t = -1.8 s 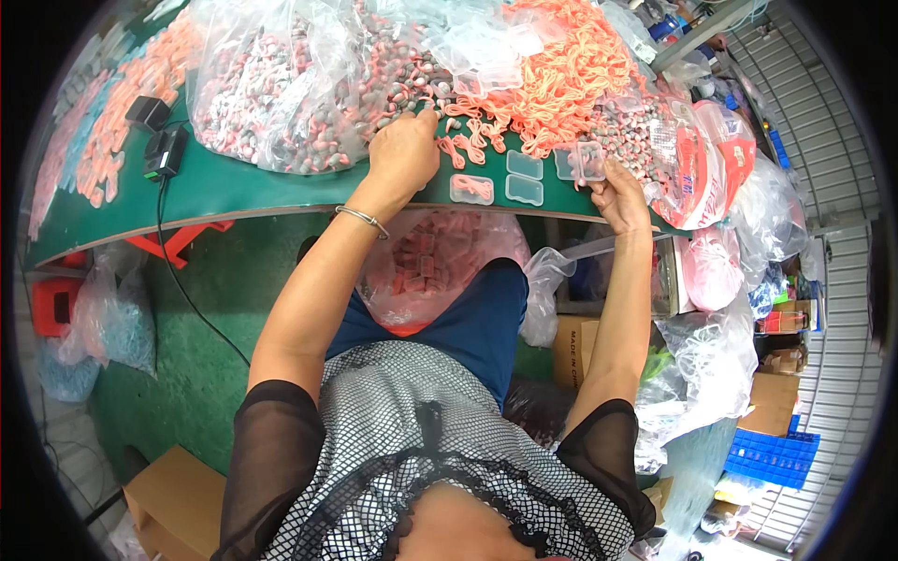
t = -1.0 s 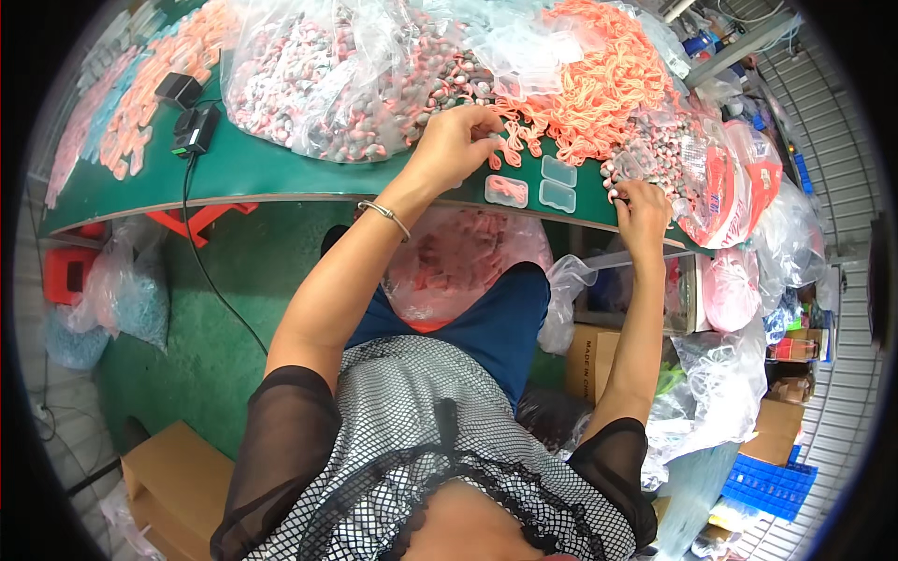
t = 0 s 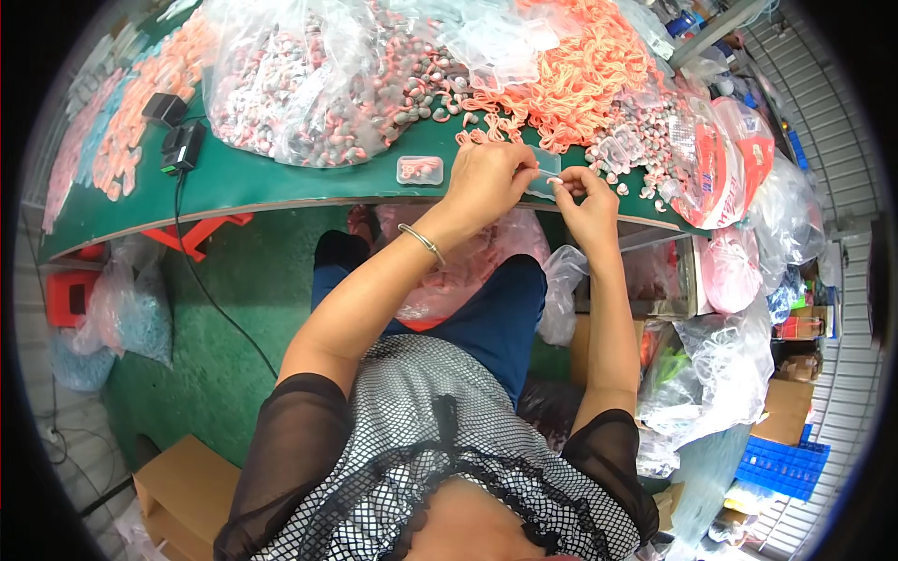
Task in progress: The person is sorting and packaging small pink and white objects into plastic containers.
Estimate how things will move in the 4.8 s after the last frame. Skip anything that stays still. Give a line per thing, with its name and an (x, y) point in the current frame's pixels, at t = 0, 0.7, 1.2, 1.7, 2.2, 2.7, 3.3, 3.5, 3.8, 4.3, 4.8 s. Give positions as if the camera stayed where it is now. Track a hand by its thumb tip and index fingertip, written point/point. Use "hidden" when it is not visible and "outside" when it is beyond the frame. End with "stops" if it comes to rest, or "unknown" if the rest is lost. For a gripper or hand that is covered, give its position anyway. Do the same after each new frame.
coiled orange cord: hidden hidden hidden hidden hidden (554, 137) (543, 176) (542, 180) (544, 182) (542, 184) (546, 190)
left hand: (532, 173)/(528, 166) (537, 172)/(536, 166) (441, 120)/(442, 115) (534, 174)/(529, 167) (542, 190)/(535, 172) (534, 201)/(531, 175) (535, 200)/(539, 162) (531, 200)/(538, 168) (534, 200)/(535, 176) (532, 200)/(535, 175) (533, 198)/(543, 155)
right hand: (555, 184)/(562, 179) (547, 180)/(550, 162) (582, 185)/(583, 173) (580, 184)/(581, 173) (585, 182)/(587, 169) (565, 139)/(560, 130) (557, 176)/(557, 171) (554, 181)/(552, 174) (556, 189)/(552, 178) (558, 190)/(554, 176) (564, 173)/(567, 158)

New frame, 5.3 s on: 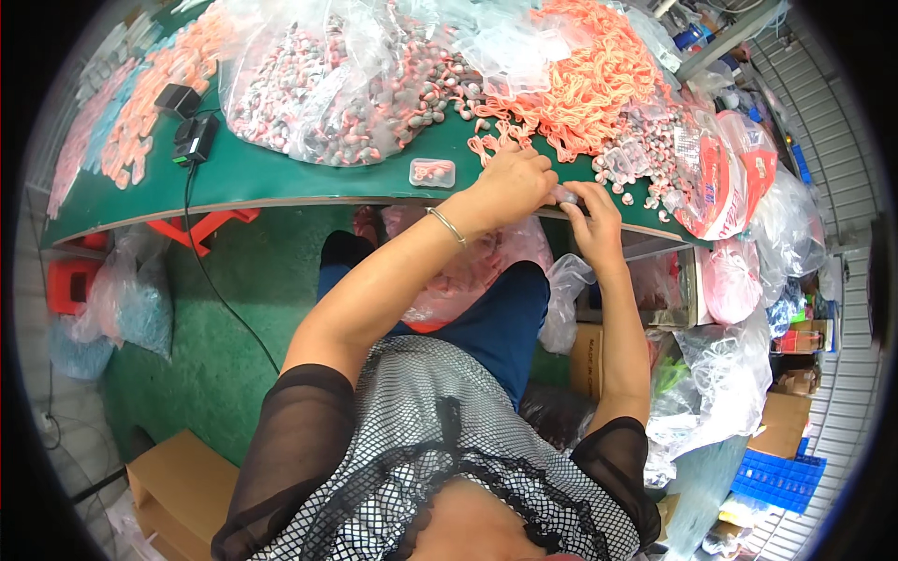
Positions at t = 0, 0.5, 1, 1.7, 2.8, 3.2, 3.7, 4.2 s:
clear hinged plastic case: (564, 195) (464, 162) (453, 154) hidden hidden hidden hidden (453, 148)
clear hinged plastic case: hidden hidden hidden (554, 120) (565, 178) (551, 175) stops
small pink and white clip: hidden hidden hidden hidden hidden hidden (602, 178) (583, 188)
left hand: (545, 202)/(545, 187) (454, 176)/(456, 158) (459, 166)/(454, 149) (464, 132)/(468, 127) (479, 145)/(478, 137) (476, 151)/(478, 143) (461, 133)/(471, 122) (442, 125)/(452, 117)
right hand: (565, 205)/(568, 186) (532, 155)/(533, 142) (579, 140)/(582, 126) (567, 146)/(571, 137) (569, 197)/(580, 194) (541, 188)/(558, 190) (607, 188)/(608, 180) (589, 190)/(592, 187)

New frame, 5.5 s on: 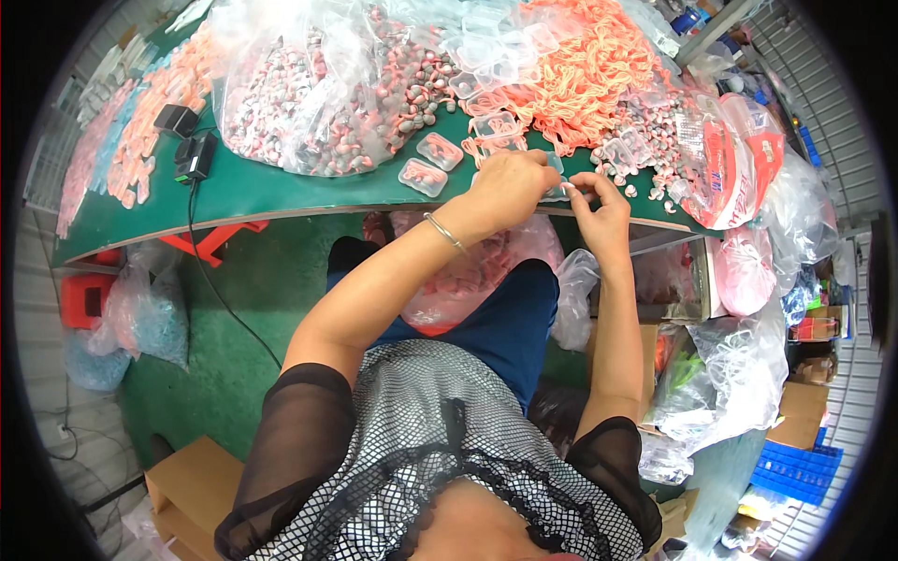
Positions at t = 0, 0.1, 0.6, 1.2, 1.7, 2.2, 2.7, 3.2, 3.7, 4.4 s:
clear plastic case, filled: (477, 182) (477, 182) (477, 182) (477, 182) (477, 182) (477, 182) (477, 182) (477, 182) (480, 191) (479, 205)
clear plastic case, filled: (422, 177) (422, 177) (422, 177) (422, 177) (422, 177) (422, 177) (422, 177) (422, 177) (412, 170) (399, 161)
clear hinged plastic case: (554, 177) (555, 176) (555, 175) (559, 181) (554, 190) (557, 178) (564, 183) (574, 196) (467, 158) (479, 165)
coiled orange cord: hidden hidden hidden (561, 136) (552, 177) (559, 185) (560, 190) hidden hidden hidden
left hand: (543, 186)/(549, 183) (547, 188)/(551, 186) (545, 191)/(546, 187) (542, 202)/(542, 183) (542, 201)/(552, 167) (540, 203)/(541, 187) (542, 201)/(552, 159) (556, 203)/(554, 189) (458, 173)/(454, 151) (467, 186)/(480, 163)
right hand: (570, 188)/(576, 180) (569, 188)/(574, 181) (570, 178)/(573, 173) (565, 137)/(572, 138) (561, 183)/(566, 175) (571, 169)/(568, 157) (569, 170)/(569, 152) (568, 207)/(570, 184) (499, 212)/(506, 172) (492, 215)/(496, 172)

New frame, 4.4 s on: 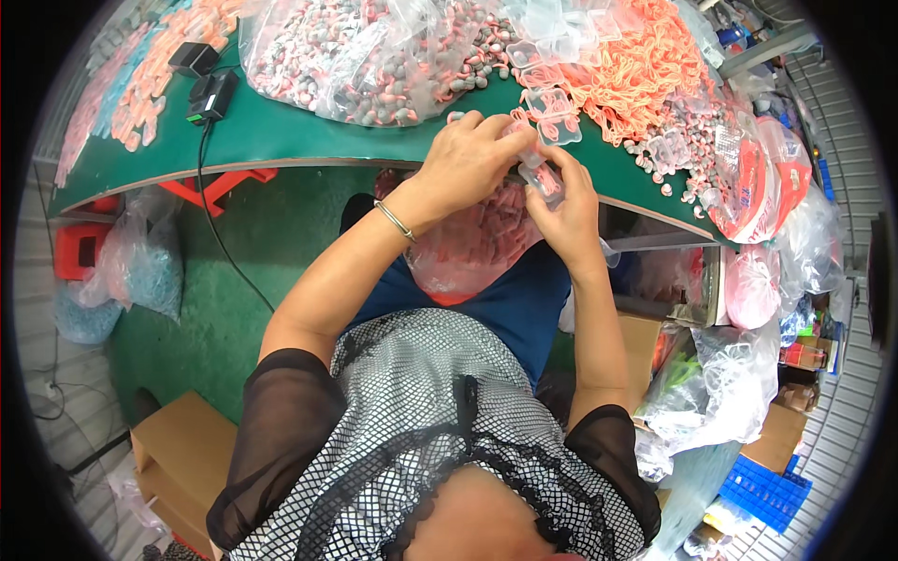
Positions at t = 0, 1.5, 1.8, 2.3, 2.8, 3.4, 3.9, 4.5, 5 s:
clear hinged plastic case: (554, 115) (554, 115) (548, 116) (552, 112) (583, 159) (583, 157) (577, 159) stops
small pink and white clip: hidden hidden hidden hidden hidden hidden (633, 155) (623, 168) (572, 175)
left hand: (511, 157)/(530, 136) (459, 142)/(476, 116) (450, 126)/(457, 119) (478, 135)/(477, 125) (466, 140)/(469, 129) (533, 151)/(534, 143) (546, 152)/(546, 142) (571, 160)/(568, 153) (565, 169)/(559, 160)
right hand: (532, 191)/(544, 148) (570, 116)/(559, 90) (568, 111)/(551, 88) (564, 117)/(563, 105) (602, 158)/(608, 147) (594, 173)/(598, 175) (636, 166)/(640, 158) (626, 175)/(628, 165) (581, 182)/(580, 175)

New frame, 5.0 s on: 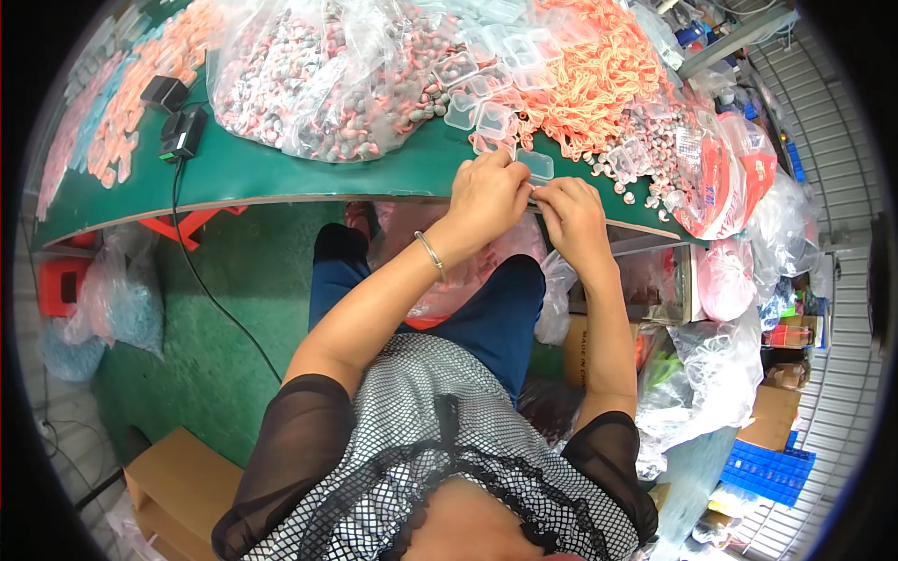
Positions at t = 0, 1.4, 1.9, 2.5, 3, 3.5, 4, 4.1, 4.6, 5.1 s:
clear hinged plastic case: (535, 174) (536, 178) (536, 178) (538, 178) (542, 192) (526, 200) (443, 174) stops
clear hinged plastic case: (495, 121) (495, 121) (495, 121) (495, 121) (495, 121) (495, 121) (502, 119) (509, 122) (545, 173) (542, 176)
coiled orange cord: hidden (544, 168) (535, 185) (537, 186) (537, 189) hidden hidden hidden hidden hidden
left hand: (527, 188)/(520, 180) (526, 202)/(524, 176) (524, 203)/(526, 176) (523, 203)/(526, 174) (526, 200)/(531, 165) (514, 205)/(511, 189) (437, 183)/(438, 166) (443, 174)/(443, 160) (443, 137)/(446, 124) (429, 108)/(428, 106)
right hand: (543, 199)/(542, 193) (559, 174)/(558, 167) (556, 184)/(549, 174) (549, 171)/(552, 152) (554, 198)/(556, 178) (528, 207)/(532, 184) (519, 138)/(512, 124) (531, 144)/(527, 130) (548, 200)/(543, 189) (591, 192)/(589, 183)

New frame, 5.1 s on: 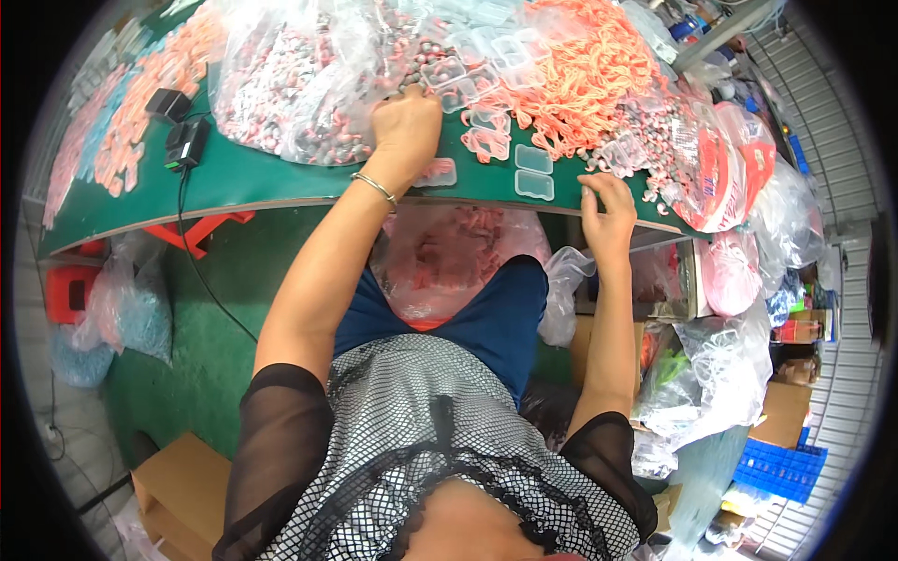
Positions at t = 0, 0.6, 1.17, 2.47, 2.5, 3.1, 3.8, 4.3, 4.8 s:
clear hinged plastic case: (533, 171) (533, 171) (533, 171) (540, 173) (540, 173) (539, 171) (540, 168) (544, 172) (547, 192)
coiled orange cord: hidden hidden hidden (546, 144) (546, 143) (562, 145) (541, 181) (544, 185) hidden
small pink and white clip: hidden (595, 163) (552, 182) (542, 188) (542, 188) (544, 185) hidden hidden hidden
left hand: (425, 111)/(425, 109) (444, 119)/(440, 114) (522, 172)/(527, 165) (524, 194)/(532, 184) (524, 194)/(532, 185) (526, 194)/(531, 187) (524, 190)/(529, 173) (526, 192)/(530, 164) (536, 199)/(529, 182)
right hand: (589, 189)/(586, 179) (597, 167)/(602, 159) (558, 188)/(562, 178) (552, 150)/(558, 149) (553, 150)/(558, 150) (565, 149)/(566, 145) (551, 181)/(549, 171) (554, 165)/(559, 151) (542, 203)/(545, 180)

